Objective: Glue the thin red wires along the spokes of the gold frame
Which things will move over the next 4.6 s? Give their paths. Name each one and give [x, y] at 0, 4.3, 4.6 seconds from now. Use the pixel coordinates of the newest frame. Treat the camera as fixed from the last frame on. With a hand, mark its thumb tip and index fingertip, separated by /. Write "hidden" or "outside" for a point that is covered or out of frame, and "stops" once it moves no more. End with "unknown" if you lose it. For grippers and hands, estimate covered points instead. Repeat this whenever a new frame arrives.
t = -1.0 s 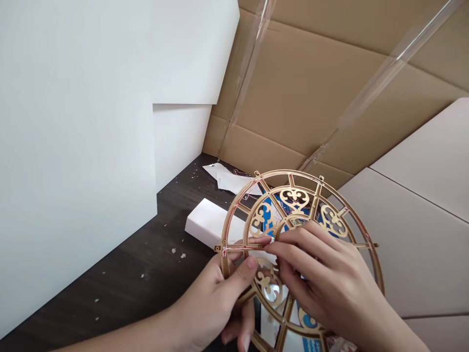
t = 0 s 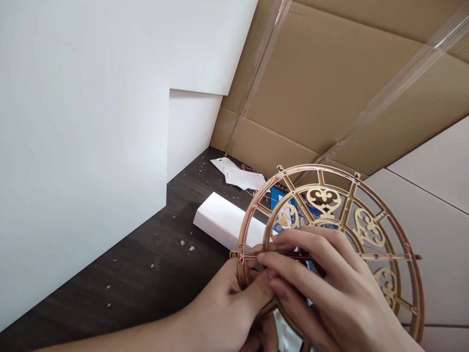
gold wheel-shaped frame: [328, 258] [297, 249] [295, 240]
left hand: [291, 264]/[303, 298] [264, 211]/[247, 217] [256, 203]/[245, 211]

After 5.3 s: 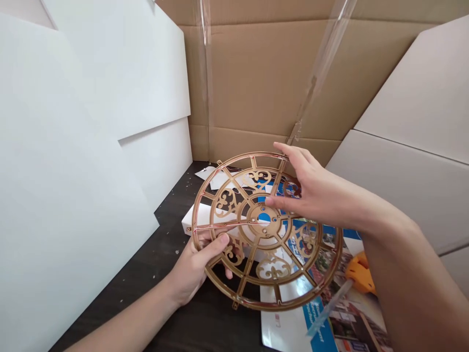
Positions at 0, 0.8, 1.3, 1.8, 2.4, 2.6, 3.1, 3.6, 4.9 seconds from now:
gold wheel-shaped frame: [265, 222] [258, 214] [254, 213] [255, 214] [256, 218] [256, 217] [252, 217] stops
left hand: [235, 234]/[243, 230] [228, 229]/[236, 223] [226, 229]/[235, 229] [228, 233]/[238, 228] [229, 235]/[241, 226] [229, 236]/[241, 226] [229, 235]/[242, 227] [230, 236]/[242, 234] [228, 232]/[243, 224]
right hand: [263, 197]/[272, 147] [275, 200]/[255, 201] [266, 213]/[262, 222] [270, 214]/[268, 224] [273, 215]/[275, 226] [274, 214]/[271, 223] [266, 211]/[266, 222] [265, 210]/[266, 219] [258, 206]/[268, 217]

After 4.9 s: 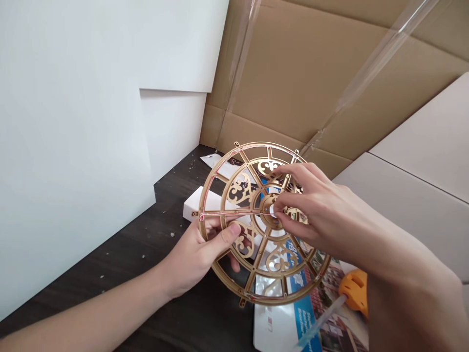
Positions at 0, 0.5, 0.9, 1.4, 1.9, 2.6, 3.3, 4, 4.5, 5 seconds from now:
gold wheel-shaped frame: [273, 212] [270, 210] [270, 198] [272, 193] [277, 200] [240, 175] [239, 173] [226, 159] [234, 168] [240, 172]
thin red and white wire with LEDs: hidden hidden hidden hidden hidden [319, 213] [319, 213] [331, 213] [343, 211] [433, 153]
left hand: [247, 225]/[262, 219] [244, 220]/[256, 217] [239, 214]/[248, 209] [239, 211]/[247, 213] [247, 221]/[259, 213] [218, 205]/[215, 181] [214, 199]/[221, 182] [199, 193]/[208, 172] [204, 199]/[215, 185] [217, 179]/[223, 173]
right hand: [280, 205]/[284, 218] [280, 200]/[284, 212] [335, 172]/[305, 168] [354, 154]/[329, 146] [312, 169]/[320, 155] [329, 195]/[333, 193] [300, 234]/[306, 238] [329, 206]/[340, 213] [367, 199]/[358, 190] outside

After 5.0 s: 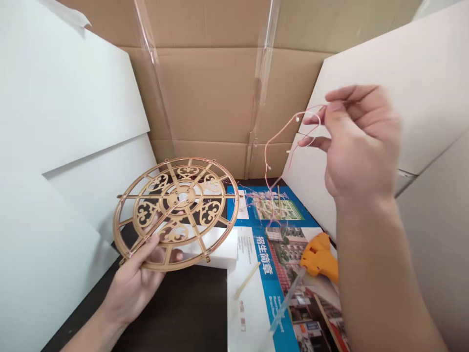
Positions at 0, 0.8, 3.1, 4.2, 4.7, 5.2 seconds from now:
gold wheel-shaped frame: [180, 201] [180, 204] [182, 209] [178, 211] [179, 213] [176, 211]
thin red and white wire with LEDs: [282, 147] [287, 143] hidden [282, 122] [314, 124] [299, 129]
left hand: [153, 220]/[166, 209] [166, 237]/[169, 223] [170, 237]/[171, 225] [167, 238]/[168, 228] stops
right hand: [320, 111]/[319, 107] [331, 117]/[341, 102] unknown

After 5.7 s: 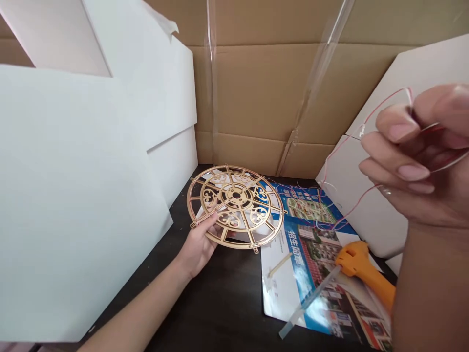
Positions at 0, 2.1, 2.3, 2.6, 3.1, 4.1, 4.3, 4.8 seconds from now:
gold wheel-shaped frame: [235, 198] [233, 220] stops
thin red and white wire with LEDs: [361, 142] [266, 175] [276, 174] [284, 186] [267, 190] [275, 238] [277, 233] [251, 216]
left hand: [219, 214]/[225, 205] [300, 244]/[304, 253] [299, 245]/[299, 254] [301, 266]/[286, 267] [297, 262]/[283, 267] [285, 242]/[268, 244] [280, 234]/[275, 236] [264, 206]/[261, 203]

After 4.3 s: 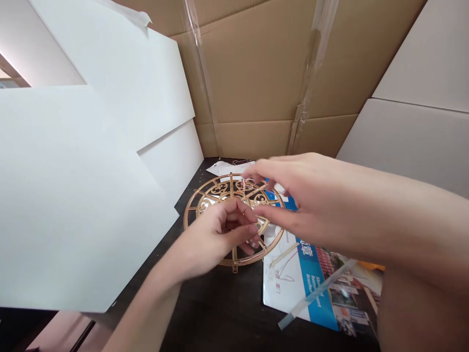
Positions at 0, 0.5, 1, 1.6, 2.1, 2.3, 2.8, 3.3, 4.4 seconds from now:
thin red and white wire with LEDs: [260, 223] [231, 207] [225, 196] [236, 212] [234, 206] [250, 220] [254, 228] [257, 235] [259, 237]
left hand: [263, 224]/[258, 227] [239, 195]/[243, 193] [202, 185]/[211, 184] [229, 216]/[238, 207] [233, 206]/[231, 207] [249, 221]/[250, 222] [252, 227]/[258, 229] [250, 232]/[260, 237] [250, 232]/[253, 241]
right hand: [258, 207]/[252, 196] [230, 201]/[231, 204] [224, 187]/[221, 196] [242, 202]/[234, 206] [233, 216]/[224, 200] [248, 225]/[248, 214] [254, 229]/[252, 229] [259, 231]/[255, 242] [260, 234]/[264, 252]

